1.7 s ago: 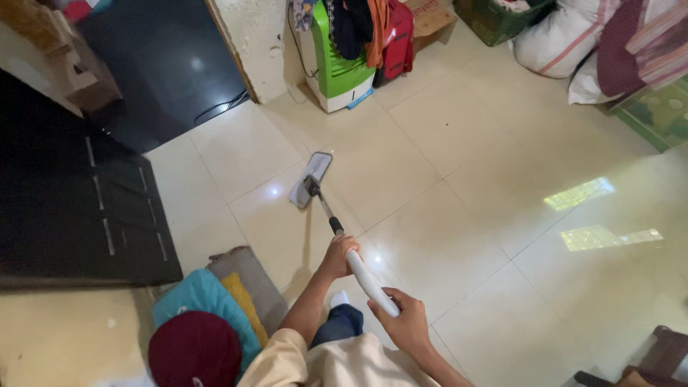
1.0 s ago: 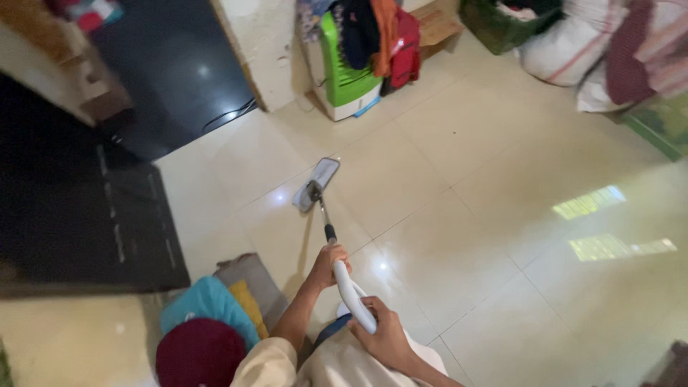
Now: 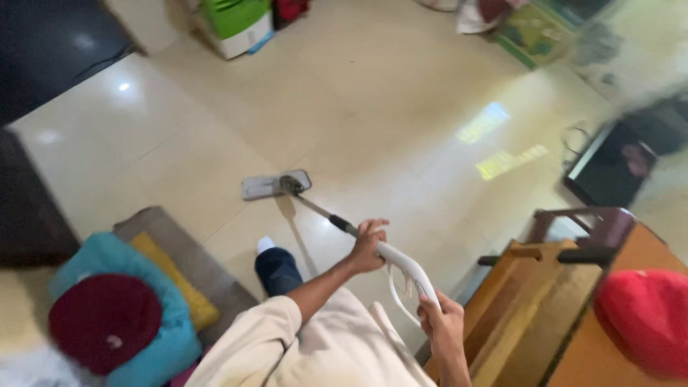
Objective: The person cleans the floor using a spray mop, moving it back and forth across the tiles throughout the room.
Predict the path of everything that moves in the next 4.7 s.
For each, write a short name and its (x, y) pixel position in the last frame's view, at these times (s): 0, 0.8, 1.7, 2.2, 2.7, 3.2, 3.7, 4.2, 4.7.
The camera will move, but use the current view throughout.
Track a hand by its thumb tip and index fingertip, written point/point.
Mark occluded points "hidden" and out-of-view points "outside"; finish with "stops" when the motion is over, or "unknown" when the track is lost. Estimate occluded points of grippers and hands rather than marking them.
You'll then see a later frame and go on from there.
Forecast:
spray mop with white handle and flat gray head: (339, 223) (389, 253) (386, 262) (358, 212) (334, 144) (310, 104) (323, 108) stops
left hand: (386, 256)/(383, 247) (412, 303)/(413, 293) (409, 314)/(409, 308) (379, 259)/(380, 252) (343, 213)/(335, 191) (341, 195)/(343, 197) (353, 172)/(358, 172) (354, 158)/(359, 157) (355, 171)/(360, 166)
right hand: (424, 295)/(417, 292) (454, 345)/(454, 347) (443, 357)/(450, 353) (400, 293)/(410, 287) (351, 214)/(358, 208) (318, 164)/(324, 170) (343, 179)/(358, 143) (342, 156)/(346, 119) (341, 181)/(339, 140)

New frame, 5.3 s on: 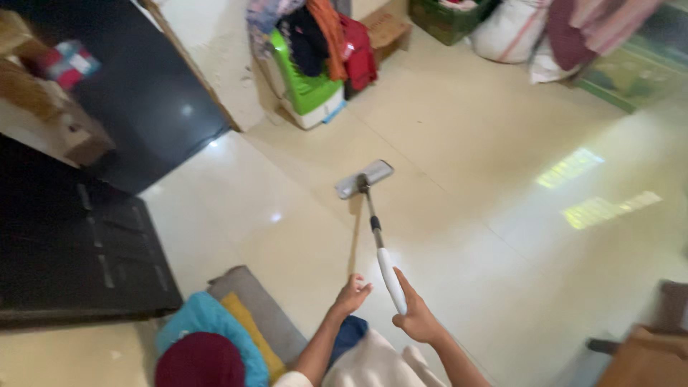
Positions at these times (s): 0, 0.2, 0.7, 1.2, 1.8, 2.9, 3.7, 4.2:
spray mop with white handle and flat gray head: (375, 224) (404, 249) (495, 368) (489, 382) (442, 306) (389, 169) (390, 100) (359, 96)
left hand: (374, 285)/(363, 276) (420, 312)/(402, 281) outside outside outside/(485, 370) (389, 266)/(385, 249) (382, 175)/(384, 176) (342, 125)/(345, 123)
right hand: (399, 321)/(396, 268) (445, 350)/(437, 309) outside outside outside (392, 234)/(392, 231) (387, 155)/(388, 156) (349, 146)/(353, 148)

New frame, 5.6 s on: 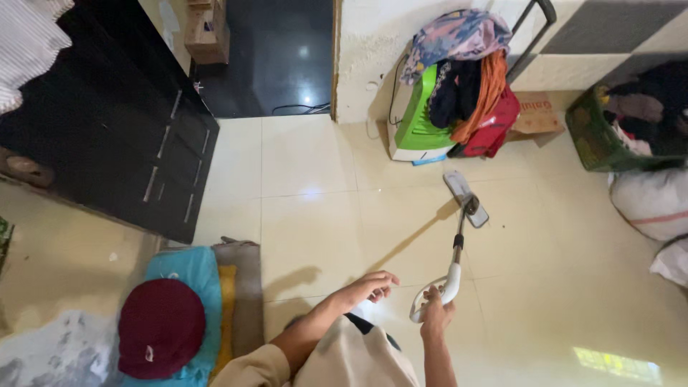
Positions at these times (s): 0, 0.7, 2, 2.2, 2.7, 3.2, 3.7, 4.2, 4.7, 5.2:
spray mop with white handle and flat gray head: (458, 242) (391, 329) outside outside outside outside outside outside outside outside
left hand: (388, 282)/(397, 288) (325, 383)/(329, 380) outside outside outside outside outside outside outside outside
right hand: (433, 287)/(437, 286) outside outside outside outside outside outside outside outside outside

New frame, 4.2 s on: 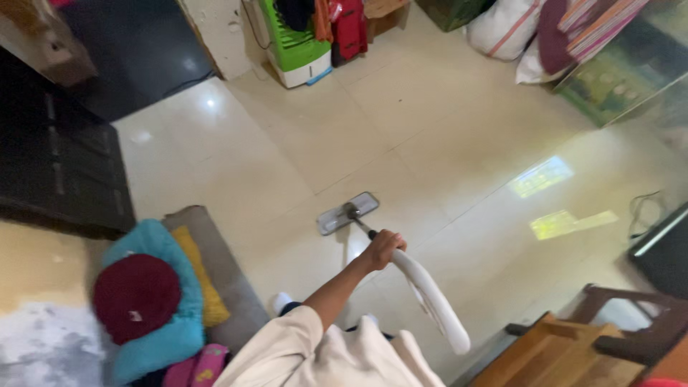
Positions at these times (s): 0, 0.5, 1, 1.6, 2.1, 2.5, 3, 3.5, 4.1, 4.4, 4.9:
spray mop with white handle and flat gray head: (373, 234) (369, 268) (337, 261) (322, 299) (336, 322) (346, 302) (372, 220) (350, 180) (368, 147) (376, 163) (404, 179)
left hand: (400, 235)/(399, 252) (399, 283)/(392, 294) (360, 264)/(359, 280) (351, 332)/(351, 340) (369, 375)/(361, 377) (383, 350)/(371, 357) (390, 265)/(384, 254) (346, 215)/(363, 214) (375, 170)/(393, 167) (394, 175)/(401, 180) (419, 193)/(427, 198)
right hand: (483, 342)/(490, 319) (409, 372)/(418, 323) (357, 378)/(366, 326) outside outside outside (421, 285)/(435, 286) (387, 238)/(395, 220) (430, 186)/(441, 176) (447, 206)/(447, 197) (479, 211)/(480, 220)

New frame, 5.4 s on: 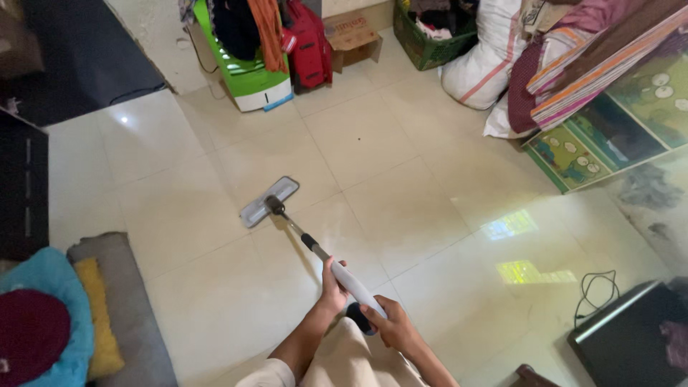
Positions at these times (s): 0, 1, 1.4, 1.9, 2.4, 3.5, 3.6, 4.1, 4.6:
spray mop with white handle and flat gray head: (310, 242) (313, 298) (364, 329) (358, 324) (334, 289) (318, 221) (320, 209) (321, 190) (321, 152)
left hand: (330, 256)/(343, 263) (331, 314)/(344, 321) (406, 358)/(401, 367) (437, 374)/(422, 379) (400, 318)/(395, 331) (379, 240)/(376, 251) (382, 226)/(379, 234) (393, 222)/(383, 222) (381, 168)/(375, 174)
right hand: (365, 304)/(368, 315) outside outside outside (399, 372)/(407, 376) (386, 282)/(393, 279) (394, 263)/(402, 254) (396, 237)/(399, 230) (387, 185)/(392, 184)

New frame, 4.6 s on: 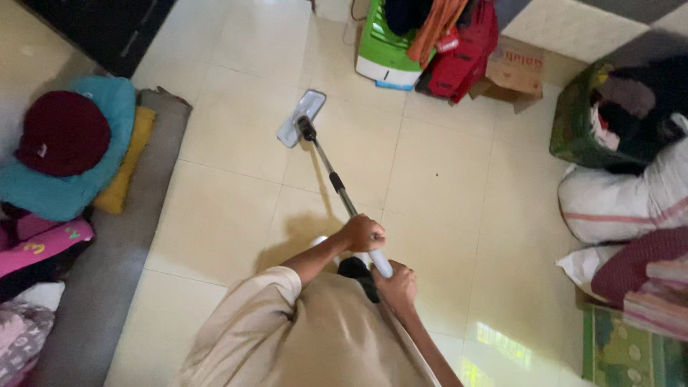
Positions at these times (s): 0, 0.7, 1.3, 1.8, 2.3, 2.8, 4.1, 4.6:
spray mop with white handle and flat gray head: (337, 182) (336, 154) (316, 134) (297, 98) (254, 50) outside outside outside
left hand: (384, 239)/(375, 238) (365, 197)/(357, 211) (357, 172)/(352, 190) (338, 137)/(333, 155) (295, 93)/(291, 113) (257, 41)/(252, 63) outside outside
right hand: (373, 262)/(381, 263) (357, 248)/(367, 229) (355, 219)/(364, 201) (334, 181)/(343, 165) (287, 132)/(297, 119) (244, 80)/(254, 66) outside outside

